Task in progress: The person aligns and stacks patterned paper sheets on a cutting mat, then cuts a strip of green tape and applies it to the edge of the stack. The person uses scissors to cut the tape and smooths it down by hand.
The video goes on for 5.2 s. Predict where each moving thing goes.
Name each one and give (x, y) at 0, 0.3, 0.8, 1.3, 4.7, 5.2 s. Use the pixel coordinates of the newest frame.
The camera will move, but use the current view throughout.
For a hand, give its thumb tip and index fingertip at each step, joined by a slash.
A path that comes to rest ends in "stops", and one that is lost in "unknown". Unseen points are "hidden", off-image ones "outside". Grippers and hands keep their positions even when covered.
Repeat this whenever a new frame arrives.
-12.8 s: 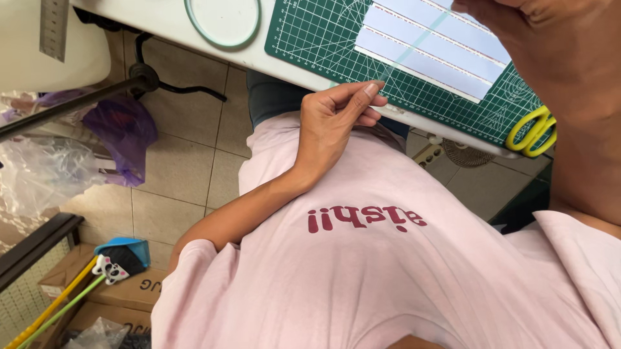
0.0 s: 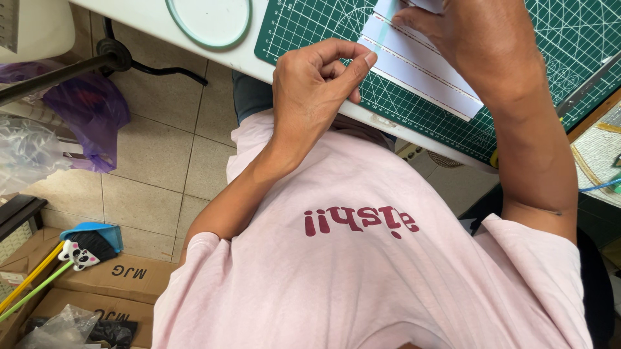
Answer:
left hand: (372, 57)/(370, 59) (372, 57)/(370, 59) (372, 57)/(371, 59) (371, 57)/(369, 59) (364, 67)/(362, 74) (369, 68)/(367, 72)

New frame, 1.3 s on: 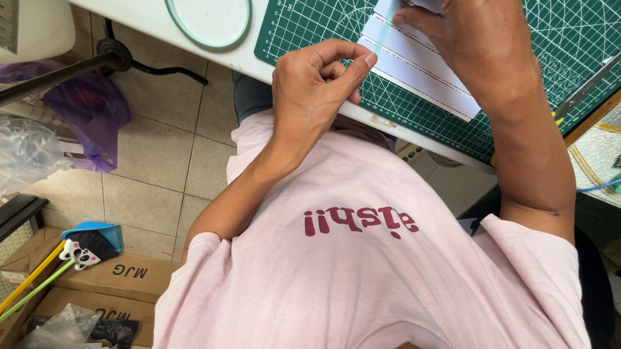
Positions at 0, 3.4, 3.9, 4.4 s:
green tape strip: (384, 30) (382, 42) stops
left hand: (371, 58)/(370, 60) (364, 67)/(362, 74) (369, 68)/(367, 72) (372, 67)/(370, 73)

